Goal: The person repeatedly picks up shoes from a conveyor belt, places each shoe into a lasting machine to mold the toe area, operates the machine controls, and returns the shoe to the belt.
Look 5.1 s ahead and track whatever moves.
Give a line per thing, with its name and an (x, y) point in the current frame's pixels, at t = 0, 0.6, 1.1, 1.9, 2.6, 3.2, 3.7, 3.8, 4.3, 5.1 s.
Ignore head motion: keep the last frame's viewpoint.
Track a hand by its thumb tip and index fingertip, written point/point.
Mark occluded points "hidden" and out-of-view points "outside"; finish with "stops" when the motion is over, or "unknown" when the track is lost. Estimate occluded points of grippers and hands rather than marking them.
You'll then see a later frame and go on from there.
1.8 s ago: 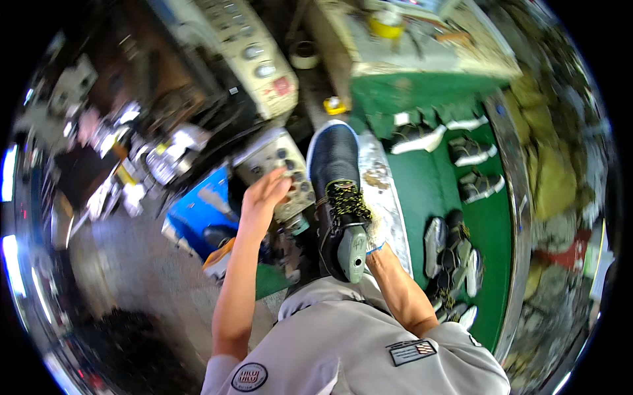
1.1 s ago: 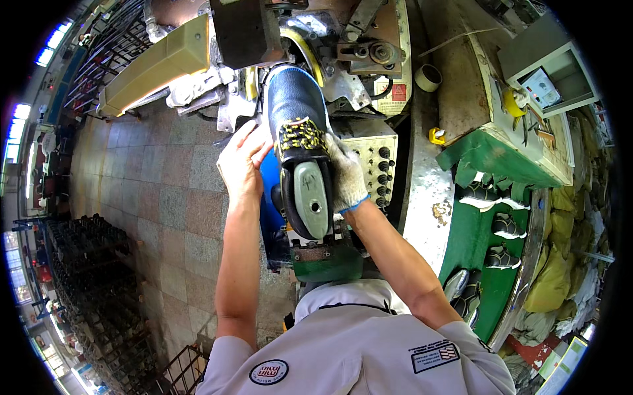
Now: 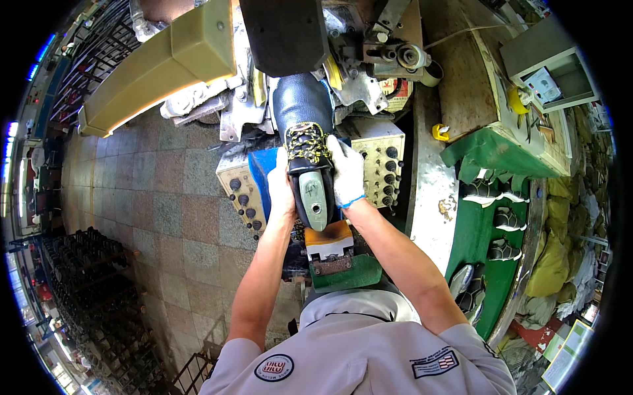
black shoe with yellow laces on a last: (307, 150) (306, 156) (305, 173) (305, 173) (282, 167) (326, 218) hidden hidden hidden hidden
black shoe with yellow laces on a last: hidden hidden (306, 210) (397, 245) (469, 255) stops
black shoe with yellow laces on a last: (483, 192) (483, 192) (483, 192) (483, 192) (481, 195) (484, 215) (384, 202) (364, 195) (316, 153) (314, 152)
left hand: (280, 152)/(301, 147) (282, 168)/(290, 167) (320, 227)/(292, 219) (322, 243)/(324, 244) (281, 174)/(261, 163) (314, 202)/(309, 200) (348, 172)/(338, 161) (325, 167)/(311, 154) (288, 154)/(295, 148) (289, 153)/(314, 151)
right hand: (330, 140)/(322, 138) (348, 145)/(344, 137) (417, 210)/(414, 200) (432, 225)/(412, 207) (472, 202)/(472, 212) (479, 233)/(466, 214) (406, 196)/(385, 184) (388, 186)/(367, 174) (337, 139)/(330, 130) (334, 143)/(325, 144)

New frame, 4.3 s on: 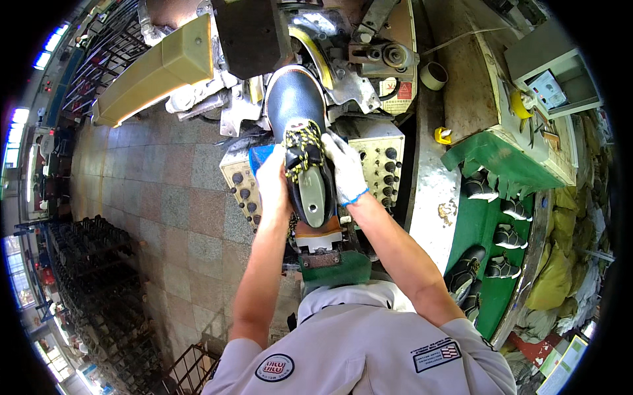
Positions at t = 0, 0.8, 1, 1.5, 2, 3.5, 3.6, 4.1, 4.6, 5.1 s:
black shoe with yellow laces on a last: hidden hidden hidden (287, 212) (288, 221) (479, 282) stops
black shoe with yellow laces on a last: (502, 268) (502, 268) (502, 268) (502, 268) (502, 268) (504, 268) (500, 268) (511, 265) (423, 209) (322, 163)
left hand: (277, 148)/(286, 143) (278, 148)/(304, 147) (288, 153)/(304, 149) (291, 223)/(274, 217) (296, 240)/(280, 231) (252, 194)/(236, 190) (242, 207)/(232, 206) (303, 168)/(295, 163) (408, 180)/(396, 167) (294, 159)/(282, 146)
right hand: (325, 136)/(321, 128) (324, 140)/(317, 141) (326, 138)/(319, 140) (401, 180)/(388, 170) (405, 207)/(396, 194) (498, 264)/(494, 276) (495, 265)/(491, 279) (511, 278)/(509, 262) (450, 211)/(431, 199) (348, 147)/(331, 145)

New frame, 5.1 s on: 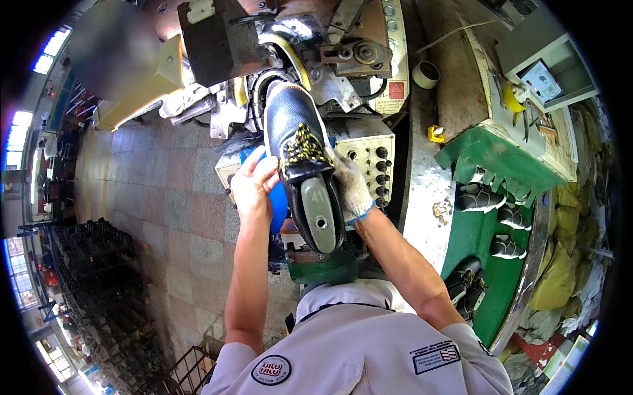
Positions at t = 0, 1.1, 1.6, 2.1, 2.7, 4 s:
black shoe with yellow laces on a last: hidden hidden hidden hidden (302, 229) (401, 245)
black shoe with yellow laces on a last: (304, 166) (283, 147) (286, 146) (286, 150) (287, 163) (287, 163)
left hand: (275, 162)/(266, 149) (263, 149)/(288, 151) (266, 150)/(290, 149) (270, 153)/(288, 147) (300, 232)/(285, 217) (398, 217)/(393, 194)
right hand: (326, 150)/(312, 148) (310, 132)/(302, 136) (311, 135)/(303, 138) (310, 137)/(304, 142) (401, 199)/(393, 191) (442, 235)/(425, 214)

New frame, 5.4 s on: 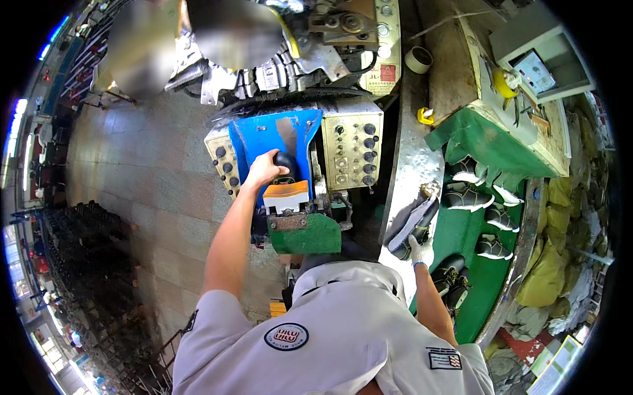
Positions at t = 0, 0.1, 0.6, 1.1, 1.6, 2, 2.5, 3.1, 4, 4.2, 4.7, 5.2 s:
black shoe with yellow laces on a last: (412, 225) (414, 225) (414, 217) (423, 213) stops
black shoe with yellow laces on a last: (284, 168) (288, 169) (274, 158) (451, 212) (456, 318) (463, 313) hidden hidden hidden hidden hidden hidden
black shoe with yellow laces on a last: (493, 247) (493, 247) (493, 247) (493, 247) (493, 247) (493, 249) (499, 248) (384, 172) (280, 110) (276, 110) (283, 108) (281, 112)
left hand: (288, 168)/(277, 151) (288, 173)/(280, 161) (265, 147)/(259, 129) (464, 177)/(466, 156) (408, 204)/(403, 195) (369, 212)/(363, 204) (409, 210)/(405, 204) (354, 131)/(352, 125) (254, 99)/(252, 86) (252, 98)/(259, 86) (253, 110)/(273, 117) (256, 109)/(278, 109)
right hand: (411, 237)/(432, 238) (411, 240)/(429, 241) (415, 215)/(429, 208) (462, 223)/(457, 175) (477, 303)/(470, 310) (485, 247)/(479, 260) (490, 264)/(485, 247) (413, 180)/(392, 169) (300, 98)/(299, 89) (295, 98)/(292, 90) (300, 95)/(293, 93) (302, 98)/(291, 99)

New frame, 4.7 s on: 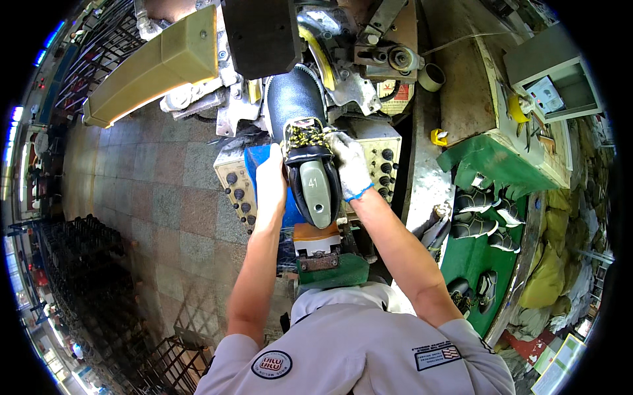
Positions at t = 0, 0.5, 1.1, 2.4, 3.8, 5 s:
black shoe with yellow laces on a last: (305, 146) (302, 149) (302, 155) (302, 161) (306, 208) hidden
black shoe with yellow laces on a last: (474, 226) (474, 226) (474, 226) (473, 228) (362, 212) (303, 153)
left hand: (270, 145)/(291, 152) (274, 145)/(297, 143) (287, 154)/(299, 145) (306, 174)/(279, 161) (276, 207)/(260, 184) (270, 148)/(299, 148)
right hand: (325, 134)/(316, 128) (326, 135)/(313, 135) (323, 146)/(315, 143) (464, 223)/(462, 225) (381, 196)/(362, 187) (327, 137)/(314, 136)

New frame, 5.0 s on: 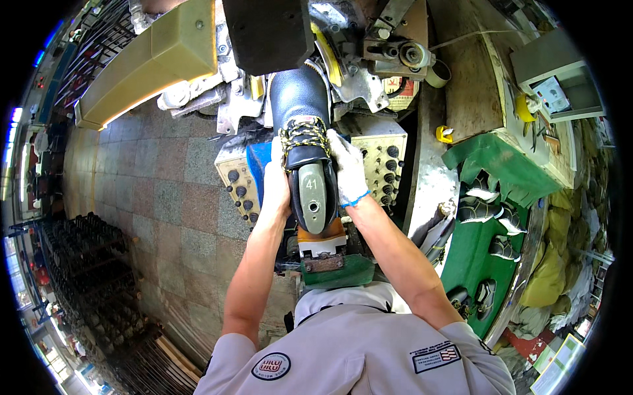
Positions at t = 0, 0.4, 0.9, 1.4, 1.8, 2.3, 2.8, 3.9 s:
black shoe with yellow laces on a last: hidden hidden hidden (303, 218) (256, 262) (448, 274) (478, 280) (489, 299)
black shoe with yellow laces on a last: (306, 150) (303, 149) (306, 147) (310, 171) (310, 171) (310, 171) (310, 171) hidden
black shoe with yellow laces on a last: (479, 211) (479, 211) (479, 211) (479, 211) (479, 211) (479, 211) (479, 211) (475, 235)
left hand: (272, 143)/(302, 144) (275, 142)/(304, 143) (282, 161)/(294, 157) (310, 235)/(291, 218) (247, 286)/(258, 261) (378, 229)/(380, 219) (481, 244)/(470, 247) (442, 209)/(436, 197)
right hand: (332, 134)/(318, 132) (331, 134)/(318, 137) (354, 140)/(340, 140) (424, 208)/(414, 196) (413, 232)/(390, 204) (457, 243)/(440, 214) (483, 265)/(475, 244) (481, 241)/(466, 224)

